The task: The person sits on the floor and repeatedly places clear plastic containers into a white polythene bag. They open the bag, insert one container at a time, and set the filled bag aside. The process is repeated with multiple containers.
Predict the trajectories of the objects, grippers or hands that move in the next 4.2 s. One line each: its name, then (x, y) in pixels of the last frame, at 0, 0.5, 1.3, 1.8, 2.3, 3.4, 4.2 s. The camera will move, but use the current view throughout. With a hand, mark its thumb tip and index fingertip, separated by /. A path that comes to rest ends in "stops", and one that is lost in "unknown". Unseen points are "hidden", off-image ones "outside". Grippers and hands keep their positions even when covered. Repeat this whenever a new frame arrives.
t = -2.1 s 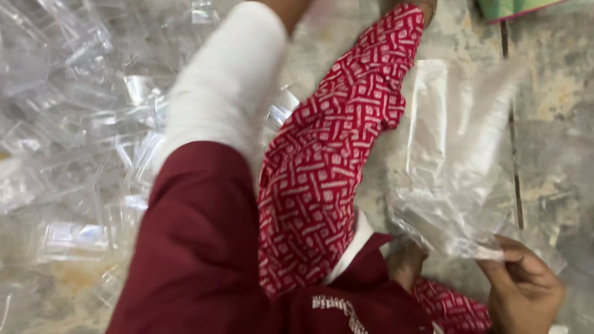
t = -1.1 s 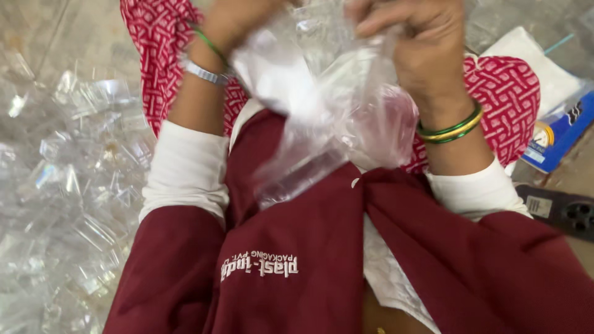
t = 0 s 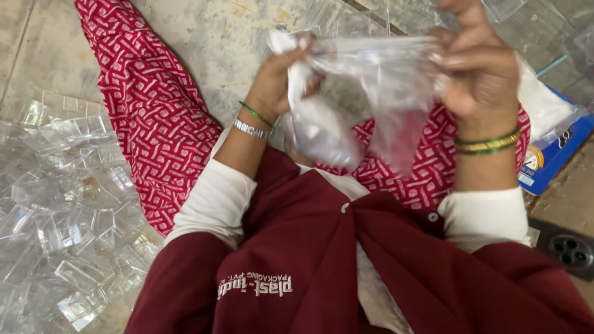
bunch of white polythene bags: (311, 116) (355, 103) (214, 67) hidden hidden (254, 209) (322, 126)
clear polythene bag: (390, 93) (370, 48) (253, 50) (244, 10) outside hidden hidden
clear plastic container: (302, 55) (302, 55) (244, 35) (245, 7) outside hidden hidden
left hand: (311, 57)/(319, 54) (332, 20)/(337, 38) (203, 12)/(207, 19) unknown
right hand: (441, 53)/(439, 23) (402, 20)/(397, 11) outside/(224, 11) outside outside (297, 169)/(294, 165) (376, 47)/(379, 43)

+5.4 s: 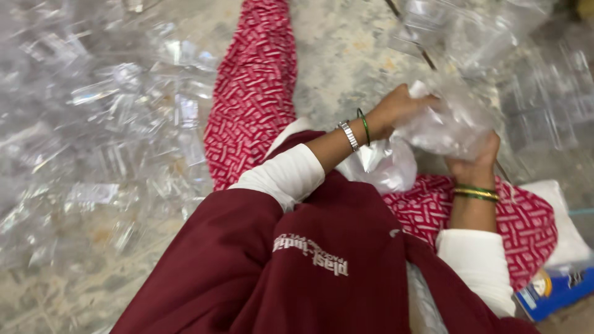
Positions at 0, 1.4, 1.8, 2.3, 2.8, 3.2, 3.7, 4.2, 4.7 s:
bunch of white polythene bags: (385, 158) (334, 110) (346, 142) (358, 148) (349, 147) (346, 140) (361, 150) (351, 149) (328, 155)
clear polythene bag: (450, 121) hidden hidden hidden (352, 28) (352, 28) (352, 28) hidden hidden
clear plastic container: (455, 125) hidden hidden hidden (352, 28) (352, 28) (352, 28) hidden hidden
clear polythene bag: hidden hidden hidden hidden (383, 139) (375, 141) (398, 121) (375, 123) (351, 116)
clear plastic container: (392, 90) (392, 90) (392, 90) (392, 90) (392, 90) (392, 90) (392, 90) (373, 98) (356, 104)
left hand: (426, 107)/(427, 106) (332, 56)/(337, 46) (373, 99)/(374, 91) (381, 108)/(380, 94) (374, 108)/(372, 103) (376, 104)/(376, 98) (379, 99)/(388, 109) (367, 83)/(373, 88) (343, 75)/(342, 84)
right hand: (467, 122)/(462, 104) (330, 118)/(341, 114) (376, 113)/(388, 116) (403, 110)/(411, 102) (411, 112)/(405, 125) (403, 119)/(405, 119) (434, 104)/(429, 105) (412, 104)/(408, 100) (378, 92)/(361, 91)

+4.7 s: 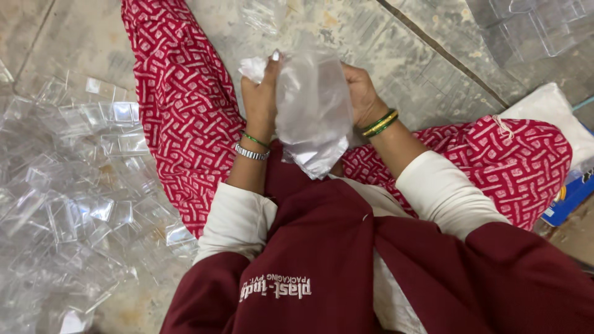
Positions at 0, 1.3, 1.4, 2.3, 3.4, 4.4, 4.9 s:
bunch of white polythene bags: (306, 153) (326, 61) (328, 55) (301, 112) (324, 151) (323, 146) (268, 130)
clear polythene bag: (313, 104) (252, 5) outside outside outside outside hidden
clear plastic container: (313, 83) (257, 3) outside outside outside outside hidden
clear polythene bag: hidden hidden hidden hidden (396, 155) (327, 90) (305, 209)
right hand: (331, 60)/(312, 67) outside outside (402, 72)/(404, 66) (472, 107)/(452, 135) (404, 35)/(391, 24) (318, 154)/(302, 151)

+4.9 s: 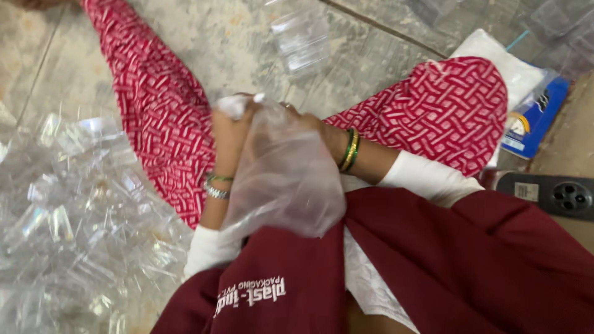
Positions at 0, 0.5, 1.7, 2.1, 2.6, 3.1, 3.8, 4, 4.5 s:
bunch of white polythene bags: (234, 107) (242, 133) (266, 114) (270, 107) (286, 122) (309, 110) (250, 140) (264, 138) (239, 95)
clear polythene bag: (283, 176) (258, 107) (197, 11) (197, 11) (197, 11) hidden hidden hidden hidden
clear plastic container: (302, 42) (249, 113) hidden (197, 11) (197, 11) hidden hidden hidden hidden
clear polythene bag: hidden hidden hidden (299, 65) (334, 76) (274, 48) (295, 142) (285, 113) (233, 47)
clear plastic container: hidden (287, 25) (287, 25) (287, 25) (287, 25) (287, 25) (287, 25) (278, 128) (225, 43)
clear plastic container: hidden hidden hidden hidden hidden hidden (365, 78) (365, 78) (312, 47)
left hand: (257, 98)/(257, 99) (250, 96)/(250, 96) (266, 71)/(259, 55) (276, 66)/(270, 58) (272, 76)/(276, 68) (270, 42)/(276, 40) (243, 114)/(250, 116) (259, 107)/(258, 106) (215, 50)/(209, 57)
right hand: (280, 118)/(266, 117) (271, 68)/(270, 71) (282, 66)/(275, 60) (310, 32)/(309, 57) (361, 3)/(368, 10) (333, 7)/(327, 2) (278, 78)/(274, 83) (284, 45)/(283, 42) (311, 51)/(328, 23)

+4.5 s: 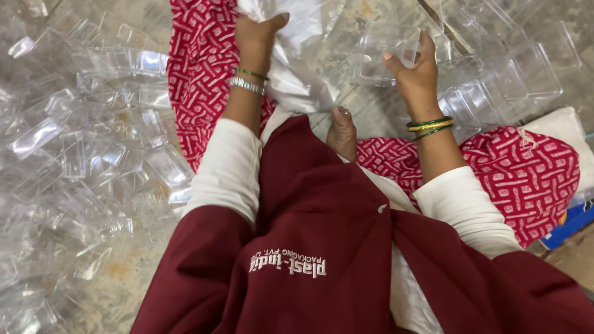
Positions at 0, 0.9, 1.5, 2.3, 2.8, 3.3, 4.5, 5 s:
bunch of white polythene bags: (292, 74) (336, 126) (343, 106) (321, 107) (295, 103) hidden (344, 147) (340, 142)
clear polythene bag: (306, 20) (294, 12) (294, 12) (294, 12) (294, 12) hidden hidden hidden
clear polythene bag: hidden (360, 112) (378, 27) (380, 124) (308, 64) hidden outside outside
clear plastic container: (388, 54) (384, 63) (380, 85) (377, 107) (308, 64) hidden outside outside
left hand: (286, 18)/(276, 21) (343, 77)/(342, 78) (348, 31)/(343, 45) (338, 52)/(331, 52) (297, 56)/(301, 63) unknown
right hand: (386, 60)/(416, 35) (373, 90)/(370, 97) (419, 26)/(421, 15) (383, 71)/(371, 71) (371, 10)/(374, 4) (407, 35)/(412, 29) (383, 68)/(384, 58) (371, 74)/(367, 79)

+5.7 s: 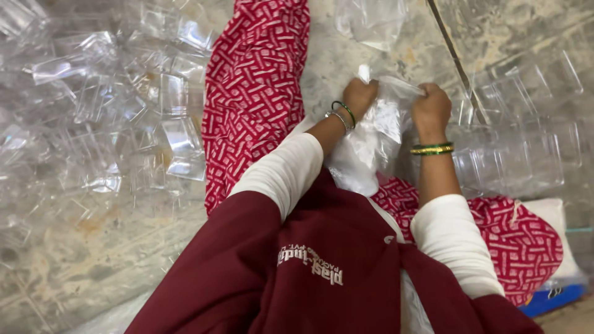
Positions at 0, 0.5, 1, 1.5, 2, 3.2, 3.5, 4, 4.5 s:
bunch of white polythene bags: (357, 158) (354, 164) (342, 166) (331, 149) (322, 110) (342, 130) (343, 142) (370, 127) (362, 140)
clear polythene bag: (390, 116) (416, 138) (402, 163) (387, 134) (358, 54) stops
clear plastic container: (414, 111) (423, 117) (379, 159) (365, 140) (359, 54) stops
clear plastic container: hidden hidden hidden hidden hidden (376, 103) (377, 123) (426, 119) (406, 129)
left hand: (380, 75)/(373, 93) (407, 72)/(403, 89) (367, 141)/(363, 138) (373, 116)/(351, 103) (343, 61)/(319, 69) (367, 112)/(370, 67) (367, 128)/(374, 81) (398, 126)/(403, 72) (391, 124)/(400, 75)
right hand: (424, 93)/(422, 84) (461, 93)/(437, 81) (440, 101)/(426, 105) (405, 72)/(409, 73) (422, 111)/(430, 109) (387, 117)/(440, 66) (377, 160)/(422, 92) (420, 154)/(473, 88) (395, 163)/(442, 92)

